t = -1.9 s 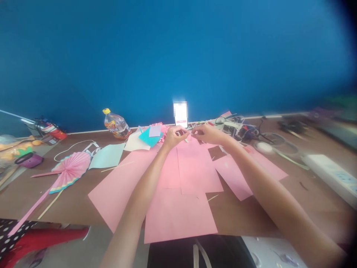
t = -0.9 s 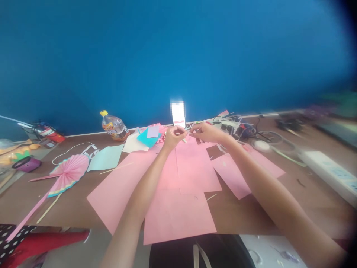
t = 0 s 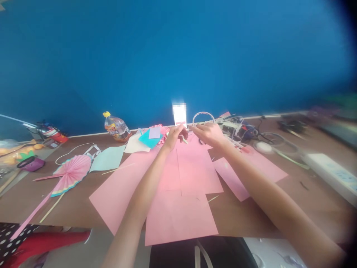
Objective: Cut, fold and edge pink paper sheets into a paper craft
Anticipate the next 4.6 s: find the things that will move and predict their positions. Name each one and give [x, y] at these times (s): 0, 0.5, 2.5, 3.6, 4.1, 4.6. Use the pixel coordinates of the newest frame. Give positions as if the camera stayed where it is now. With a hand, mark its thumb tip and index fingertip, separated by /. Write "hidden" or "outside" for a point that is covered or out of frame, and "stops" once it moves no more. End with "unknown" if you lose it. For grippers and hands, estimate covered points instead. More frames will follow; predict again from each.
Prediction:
pink paper sheet: [198, 166] [198, 166] [195, 157] [194, 159] stops
thin white tape roll: [204, 122] [204, 123] hidden hidden [197, 139] [199, 142]
left hand: [183, 125]/[187, 134] [189, 131]/[189, 135] [187, 135]/[185, 128] [184, 137]/[185, 134] [186, 136]/[187, 137] [188, 136]/[190, 135]
right hand: [197, 131]/[190, 129] [198, 132]/[190, 130] [193, 133]/[192, 135] [198, 130]/[195, 131] [192, 137]/[191, 138] [192, 135]/[193, 137]

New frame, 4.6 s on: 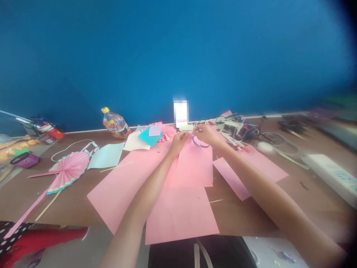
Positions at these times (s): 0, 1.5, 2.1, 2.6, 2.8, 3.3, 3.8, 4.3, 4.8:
thin white tape roll: [201, 141] [201, 141] [201, 141] [201, 141] [201, 141] [206, 138] [218, 138] [230, 147] [230, 147]
left hand: [189, 134]/[191, 133] [189, 133]/[192, 134] [189, 133]/[192, 134] [190, 134]/[192, 135] [190, 133]/[191, 135] [184, 133]/[186, 135] [184, 134]/[186, 137] [185, 135]/[184, 140] [185, 137]/[186, 140]
right hand: [194, 133]/[195, 135] [192, 134]/[195, 134] [192, 134]/[195, 135] [192, 134]/[194, 135] [191, 134]/[193, 136] [197, 133]/[197, 134] [207, 134]/[208, 135] [214, 137]/[217, 137] [215, 141]/[216, 140]

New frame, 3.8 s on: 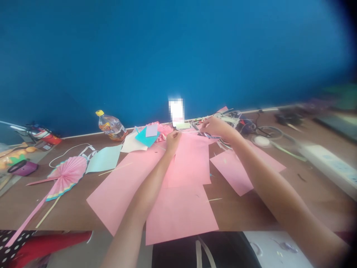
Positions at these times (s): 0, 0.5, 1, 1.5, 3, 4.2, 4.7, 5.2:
pink paper sheet: [191, 158] [191, 158] [190, 160] [190, 158] [188, 155] [189, 154] [194, 154] [198, 154]
thin white tape roll: [214, 136] [226, 143] stops
left hand: [181, 133]/[182, 136] [181, 134]/[181, 139] [182, 136]/[182, 139] [182, 134]/[183, 135] [175, 125]/[175, 125] [175, 127]/[175, 125] [190, 138]/[192, 131] [188, 134]/[186, 139]
right hand: [203, 132]/[204, 133] [210, 134]/[213, 134] [211, 139]/[212, 137] [210, 139]/[208, 138] [206, 129]/[204, 131] [207, 129]/[205, 130] [201, 128]/[198, 132] [201, 126]/[198, 127]

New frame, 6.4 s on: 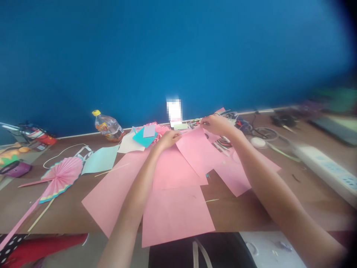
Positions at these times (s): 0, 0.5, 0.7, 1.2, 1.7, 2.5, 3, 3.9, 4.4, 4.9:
left hand: [181, 137]/[179, 141] [187, 141]/[183, 144] [189, 135]/[184, 143] [188, 134]/[190, 130] [188, 135]/[186, 134] [188, 132]/[186, 133] [186, 132]/[184, 134] [181, 132]/[181, 133] [179, 130]/[179, 132] [177, 130]/[179, 132]
right hand: [203, 125]/[201, 127] [199, 127]/[196, 130] [194, 129]/[191, 132] [189, 129]/[188, 126] [191, 130]/[188, 130] [193, 131]/[189, 132] [191, 132]/[189, 132] [189, 133]/[187, 134] stops

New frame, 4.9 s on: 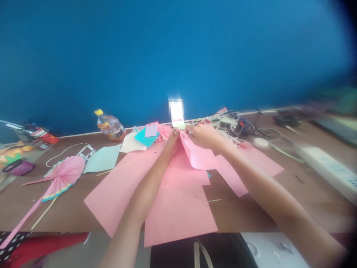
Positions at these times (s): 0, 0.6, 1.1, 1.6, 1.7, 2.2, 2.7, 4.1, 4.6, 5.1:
right hand: [192, 133]/[189, 134] [191, 134]/[189, 135] [192, 134]/[189, 135] [194, 136]/[190, 138] [196, 136]/[190, 138] [202, 138]/[193, 138] [205, 140]/[199, 142] [214, 144]/[207, 148] [216, 148]/[205, 146] [207, 139]/[201, 141]

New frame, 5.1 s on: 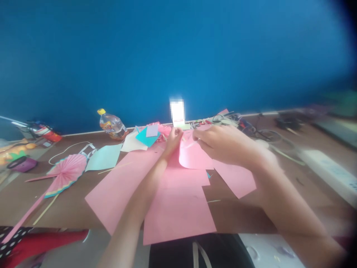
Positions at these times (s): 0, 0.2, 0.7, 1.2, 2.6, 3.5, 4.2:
pink paper sheet: [194, 153] [192, 155] [197, 156] [194, 156] [198, 165] [194, 163] [190, 168]
right hand: [207, 139]/[201, 141] [203, 134]/[199, 137] [202, 132]/[199, 133] [204, 126]/[202, 128] [199, 131]/[199, 134] [197, 132]/[196, 135] [194, 139]/[193, 141]

